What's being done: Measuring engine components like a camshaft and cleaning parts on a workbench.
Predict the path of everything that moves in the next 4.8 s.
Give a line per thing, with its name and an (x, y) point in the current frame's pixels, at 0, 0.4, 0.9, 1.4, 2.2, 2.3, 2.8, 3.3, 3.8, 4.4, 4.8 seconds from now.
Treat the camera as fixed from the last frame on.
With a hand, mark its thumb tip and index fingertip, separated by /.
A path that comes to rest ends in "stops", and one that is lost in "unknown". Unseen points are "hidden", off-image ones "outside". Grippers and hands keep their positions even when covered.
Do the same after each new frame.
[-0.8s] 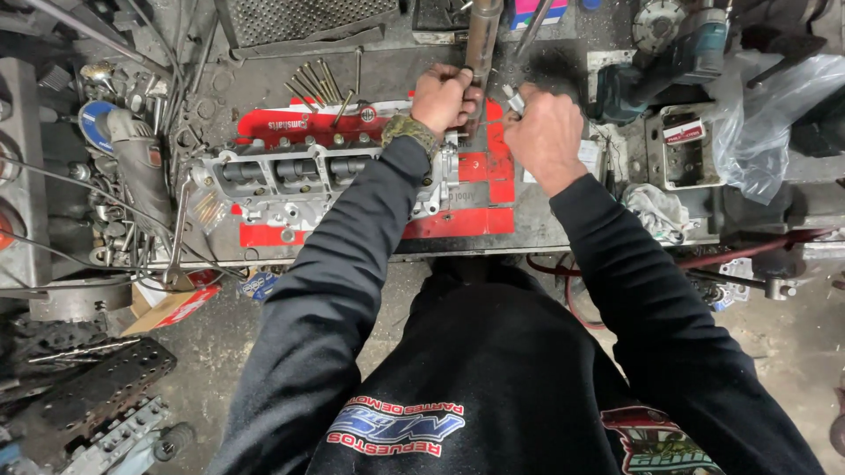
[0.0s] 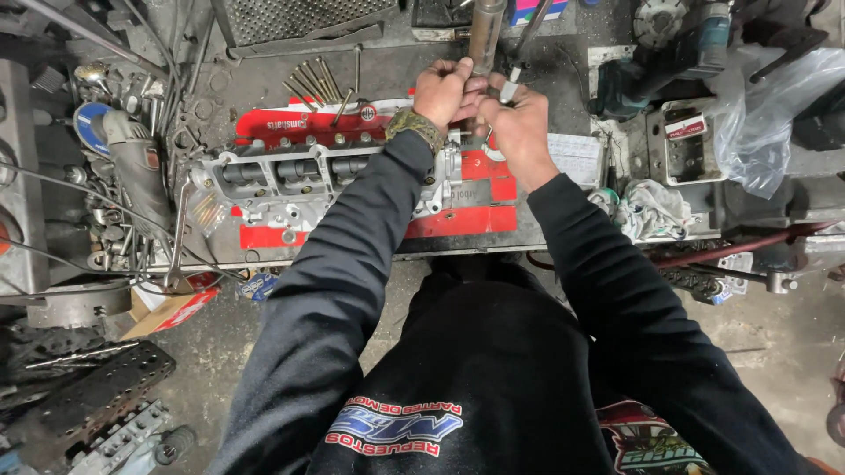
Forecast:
micrometer with silver thimble: (504, 100) (495, 108) (513, 101) (529, 123) (506, 108) (498, 107) (491, 115) (509, 103) (521, 115) (514, 113) (496, 106)
bunch of metal bearing rings: (444, 71) (445, 75) (444, 80) (445, 94) (444, 74) (446, 77) (450, 75) (441, 73) (439, 77) (437, 89) (443, 79)
left hand: (465, 62)/(463, 71) (466, 69)/(464, 71) (467, 69)/(467, 76) (437, 89)/(451, 76) (458, 71)/(460, 74) (463, 70)/(463, 77) (469, 71)/(466, 76) (460, 59)/(472, 78) (458, 66)/(457, 76) (433, 62)/(437, 73) (452, 68)/(460, 71)
right hand: (485, 107)/(479, 87) (478, 108)/(474, 93) (502, 107)/(491, 89) (514, 133)/(506, 116) (497, 118)/(496, 105) (490, 115)/(493, 107) (469, 113)/(483, 77) (499, 111)/(489, 92) (508, 120)/(497, 105) (506, 122)/(498, 104) (484, 115)/(483, 103)

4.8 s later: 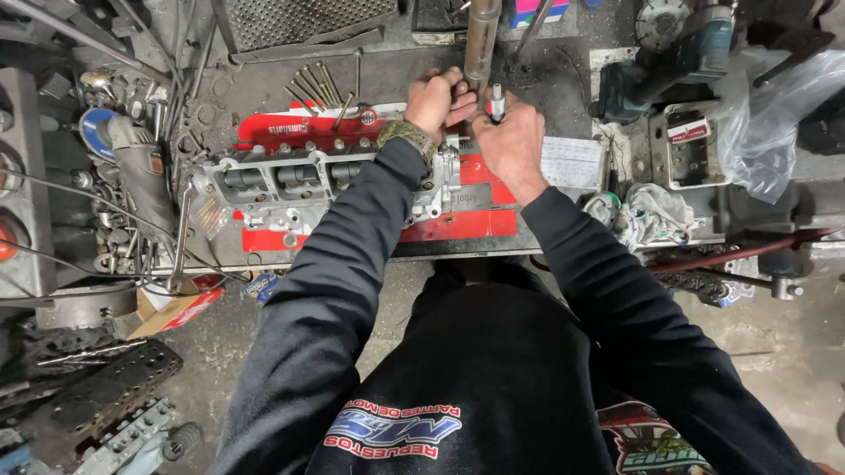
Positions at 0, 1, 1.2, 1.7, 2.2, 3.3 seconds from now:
micrometer with silver thimble: (496, 111) (521, 129) (518, 117) (499, 104) (520, 123) (515, 118)
bunch of metal bearing rings: (444, 82) (450, 91) (450, 104) (457, 95) stops
right hand: (484, 120)/(484, 108) (505, 134)/(497, 114) (507, 123)/(502, 106) (482, 110)/(478, 95) (503, 128)/(498, 110) (503, 128)/(500, 110)

